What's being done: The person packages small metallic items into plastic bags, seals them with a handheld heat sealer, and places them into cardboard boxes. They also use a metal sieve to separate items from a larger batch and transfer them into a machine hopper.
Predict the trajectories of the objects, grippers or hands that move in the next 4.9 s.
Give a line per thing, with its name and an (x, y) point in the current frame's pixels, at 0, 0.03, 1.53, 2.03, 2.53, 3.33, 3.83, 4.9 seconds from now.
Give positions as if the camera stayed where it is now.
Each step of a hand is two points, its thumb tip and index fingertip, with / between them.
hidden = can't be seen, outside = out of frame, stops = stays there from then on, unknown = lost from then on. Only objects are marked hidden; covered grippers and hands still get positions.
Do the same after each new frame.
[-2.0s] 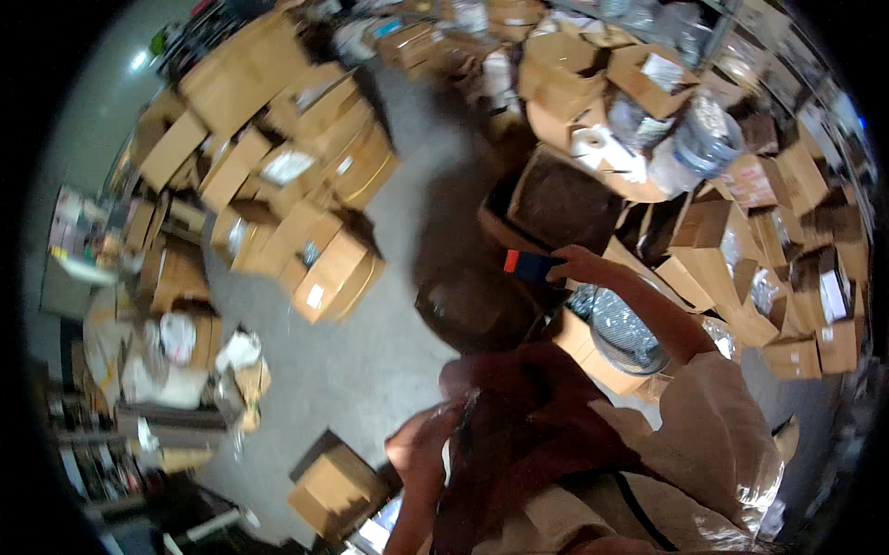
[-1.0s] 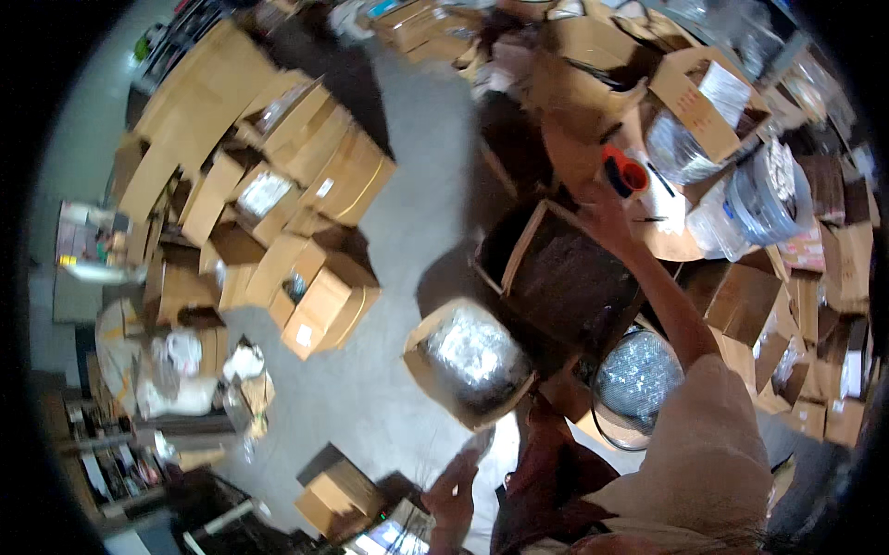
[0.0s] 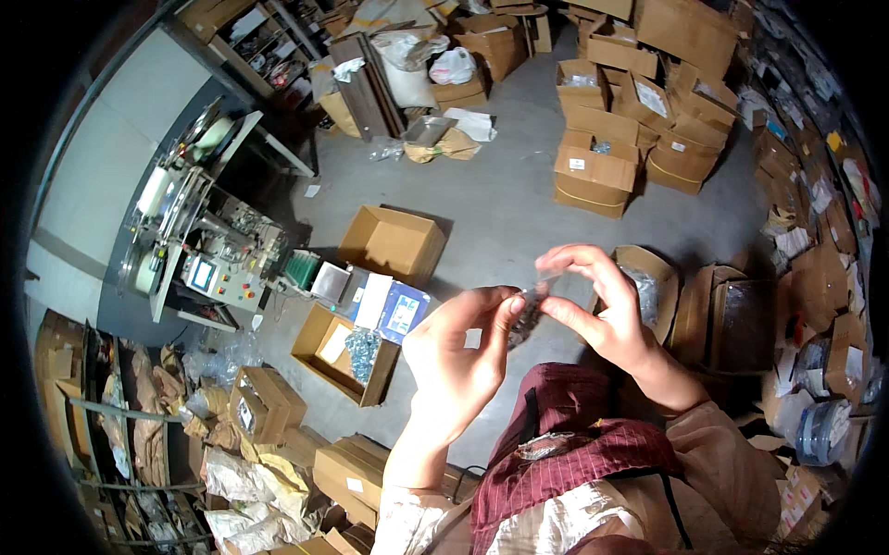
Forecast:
small clear bag of metal parts: (525, 316) (511, 320) (431, 432) (425, 428) (410, 428) (353, 408) (364, 310) (352, 292)
left hand: (515, 300)/(508, 297) (499, 307)/(492, 303) (402, 419)/(392, 420) (388, 426)/(382, 427) (381, 417)/(362, 404) (276, 381)/(282, 381) (343, 353)/(354, 352) (428, 380)/(429, 378)
right hand: (549, 311)/(557, 263) (539, 313)/(549, 266) (443, 412)/(440, 406) (425, 410)/(428, 402) (407, 414)/(412, 412) (339, 386)/(344, 380) (354, 284)/(350, 291) (409, 363)/(411, 363)

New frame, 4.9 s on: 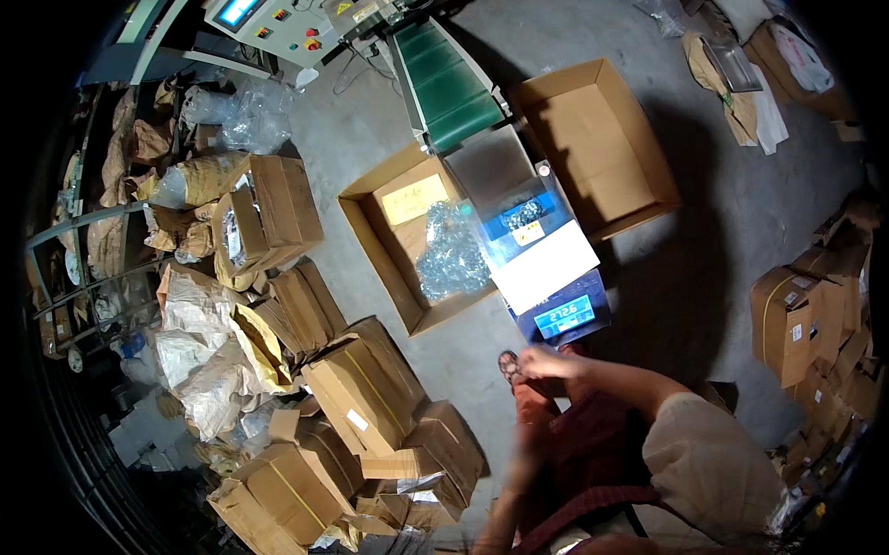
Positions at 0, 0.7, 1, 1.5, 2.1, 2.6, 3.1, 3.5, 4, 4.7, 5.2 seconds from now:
bunch of clear bags of metal parts: hidden hidden hidden hidden hidden (451, 239) (446, 243) (420, 306) (526, 425) (622, 501) hidden
round metal mesh sieve: hidden hidden hidden hidden hidden hidden hidden hidden (611, 546) outside outside
left hand: (538, 442)/(538, 435) (504, 404)/(487, 384) (484, 385)/(475, 374) (472, 269)/(456, 225) (463, 266)/(461, 239) (446, 241)/(449, 226) (440, 251)/(434, 240) (413, 310)/(416, 296) (517, 427)/(529, 415) (615, 503)/(621, 502) (605, 520)/(611, 514)
right hand: (522, 368)/(523, 367) (617, 285)/(616, 280) (589, 319)/(587, 314) (591, 412)/(602, 406) (489, 382)/(487, 380) (518, 457)/(526, 450) (483, 375)/(483, 372) (489, 397)/(489, 393) (511, 438)/(514, 436) (531, 551)/(534, 542) (479, 554)/(477, 551)

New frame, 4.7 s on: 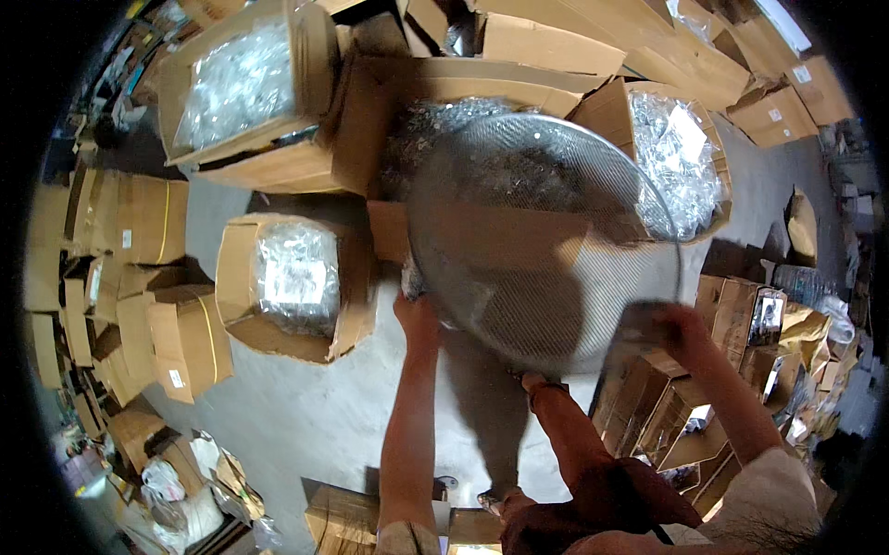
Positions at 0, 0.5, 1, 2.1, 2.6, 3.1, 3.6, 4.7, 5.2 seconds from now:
round metal mesh sieve: (545, 243) (644, 334) outside outside (540, 552) (545, 542) (544, 537) (541, 539) (538, 544)
handful of bagged metal parts: hidden hidden hidden (475, 524) (469, 523) outside (536, 505) (532, 505) (529, 513)
handful of bagged metal parts: hidden hidden hidden hidden hidden hidden (461, 528) outside outside
left hand: (436, 292)/(426, 274) (479, 215)/(464, 199) outside/(454, 536) (592, 549)/(592, 541) (594, 542)/(593, 539) (603, 525)/(603, 523) (597, 523)/(597, 515) (600, 515)/(598, 514) (592, 520)/(590, 517)
right hand: (662, 314)/(645, 306) (713, 421)/(713, 408) (586, 518)/(583, 495) (472, 520)/(477, 527) (471, 521)/(468, 526) outside (462, 523)/(457, 529) outside outside

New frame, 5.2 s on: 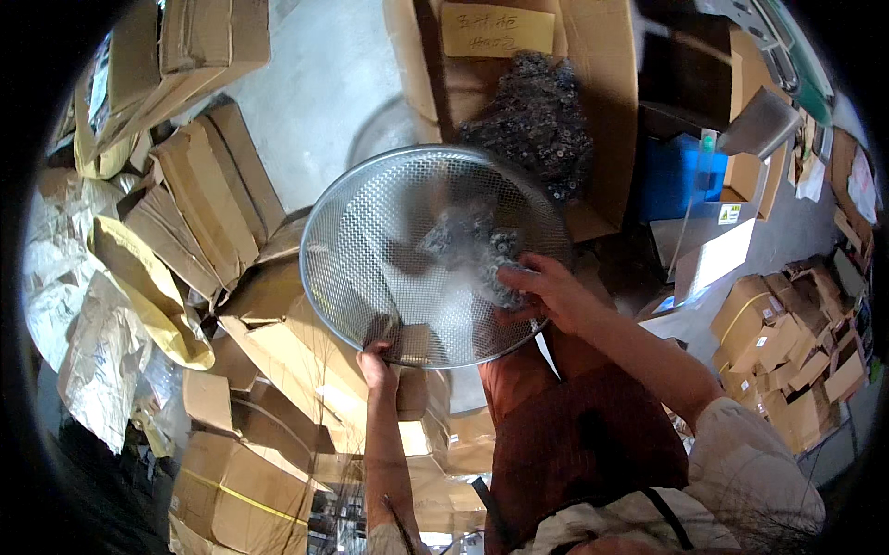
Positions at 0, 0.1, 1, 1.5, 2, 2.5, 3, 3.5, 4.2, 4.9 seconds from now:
handful of bagged metal parts: (503, 271) (501, 275) (484, 265) (475, 267) hidden hidden hidden hidden hidden hidden
handful of bagged metal parts: hidden hidden (554, 156) (572, 144) (528, 305) (462, 283) hidden hidden hidden hidden
handful of bagged metal parts: hidden hidden hidden hidden hidden hidden (530, 125) (641, 168) (477, 291) hidden
right hand: (508, 265)/(499, 267) (514, 276)/(505, 280) (546, 169)/(563, 121) (569, 163)/(590, 127) (545, 360)/(537, 308) (491, 125)/(493, 71) (527, 144)/(524, 118) (648, 199)/(658, 159) (539, 205)/(528, 167) (544, 172)/(523, 140)

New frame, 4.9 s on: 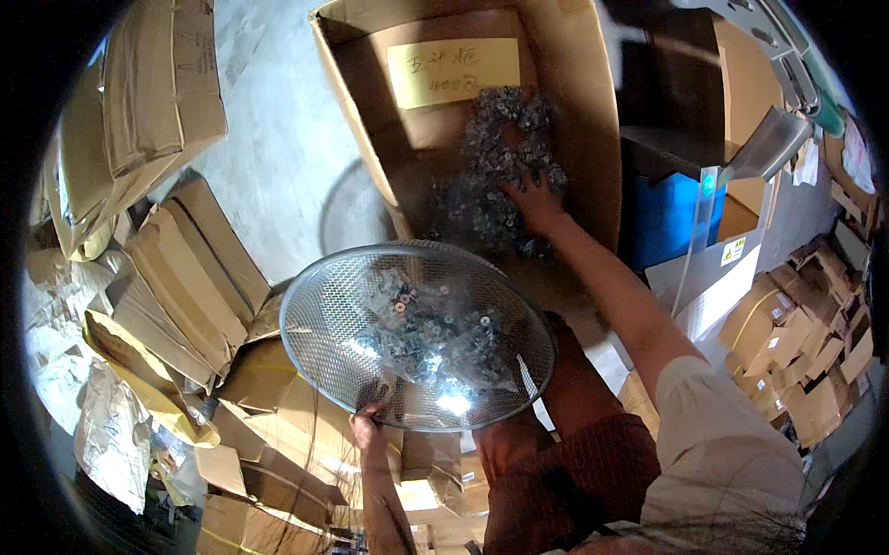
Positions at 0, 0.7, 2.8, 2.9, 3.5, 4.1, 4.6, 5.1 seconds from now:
round metal mesh sieve: (418, 334) (412, 329) (427, 311) (426, 312) (436, 300) stops
handful of bagged metal parts: (517, 201) (599, 305) (479, 375) (473, 376) (468, 387) (475, 386) hidden hidden
small clear packet of metal parts: hidden hidden hidden hidden (499, 410) (496, 385) (474, 373) (447, 330)
left hand: (373, 404)/(377, 399) (371, 404)/(370, 388) (380, 398)/(378, 389) (382, 400)/(380, 393) (388, 394)/(383, 386) stops
right hand: (527, 217)/(501, 184) (607, 336)/(634, 272) (492, 418)/(486, 360) (484, 424)/(477, 361) (481, 443)/(479, 403) (489, 411)/(483, 373) (502, 396)/(463, 351) (449, 309)/(437, 309)

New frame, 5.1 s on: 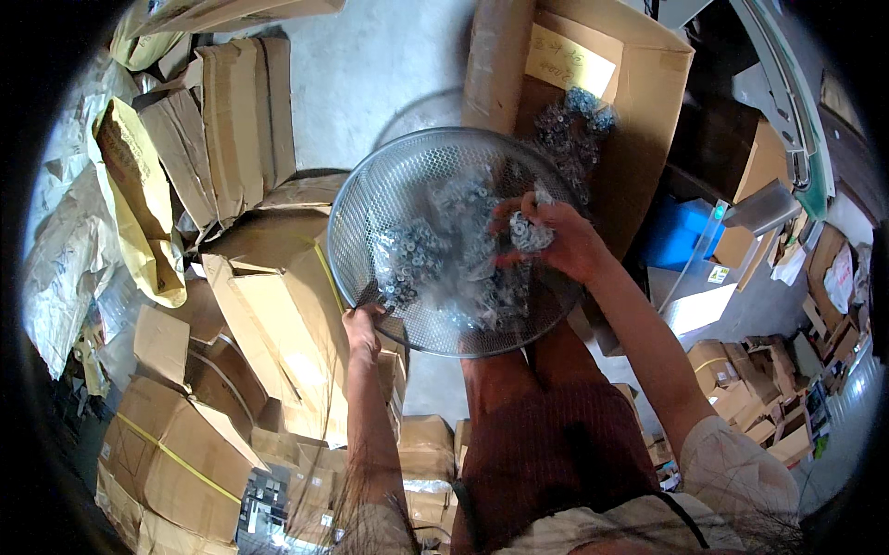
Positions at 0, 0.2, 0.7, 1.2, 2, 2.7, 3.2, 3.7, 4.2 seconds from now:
round metal mesh sieve: (457, 241) (458, 242) (458, 241) (456, 243) (442, 264) (431, 263) (420, 259) (430, 263) (433, 257)
small clear packet of metal parts: (531, 229) (527, 206) (488, 178) (580, 186) (576, 41) stops
handful of bagged metal parts: hidden hidden hidden (584, 111) (576, 106) (632, 172) (457, 235) hidden hidden
handful of bagged metal parts: hidden hidden hidden hidden (522, 159) (522, 159) (522, 159) (510, 164) (618, 181)
left hand: (375, 306)/(374, 305) (376, 308)/(375, 303) (378, 306)/(377, 298) (374, 309)/(374, 305) (368, 312)/(368, 311) (364, 312)/(367, 313) (360, 314)/(360, 312) (362, 319)/(360, 314) (365, 311)/(360, 309)
right hand: (546, 210)/(523, 212) (514, 203)/(507, 187) (488, 184)/(487, 155) (551, 175)/(554, 153) (562, 107)/(592, 93) (628, 190)/(648, 173) (577, 251)/(587, 212) (513, 178)/(493, 165) (617, 199)/(623, 171)

